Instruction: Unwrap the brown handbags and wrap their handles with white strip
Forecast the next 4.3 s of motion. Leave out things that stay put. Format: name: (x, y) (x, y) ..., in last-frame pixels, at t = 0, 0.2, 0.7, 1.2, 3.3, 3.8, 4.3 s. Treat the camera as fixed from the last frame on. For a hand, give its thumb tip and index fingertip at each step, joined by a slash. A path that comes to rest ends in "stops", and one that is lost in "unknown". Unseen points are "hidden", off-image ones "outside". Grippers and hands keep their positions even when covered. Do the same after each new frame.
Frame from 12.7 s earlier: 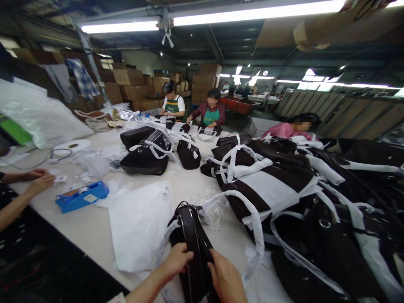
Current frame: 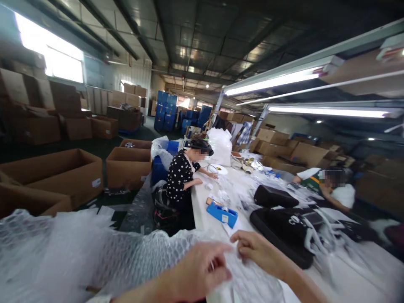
sheet of bubble wrap: (234, 274) (238, 270) (194, 244) (196, 263) (232, 214) (256, 265) outside
left hand: (228, 268)/(227, 235) (205, 257)/(206, 232) (182, 217)/(174, 219) (160, 219)/(153, 221) (173, 227)/(180, 216) (224, 244)/(225, 256) (266, 298)/(264, 295)
right hand: (240, 254)/(229, 248) (266, 256)/(265, 254) outside/(250, 266) (265, 271)/(262, 269) (325, 247)/(322, 240) outside unknown

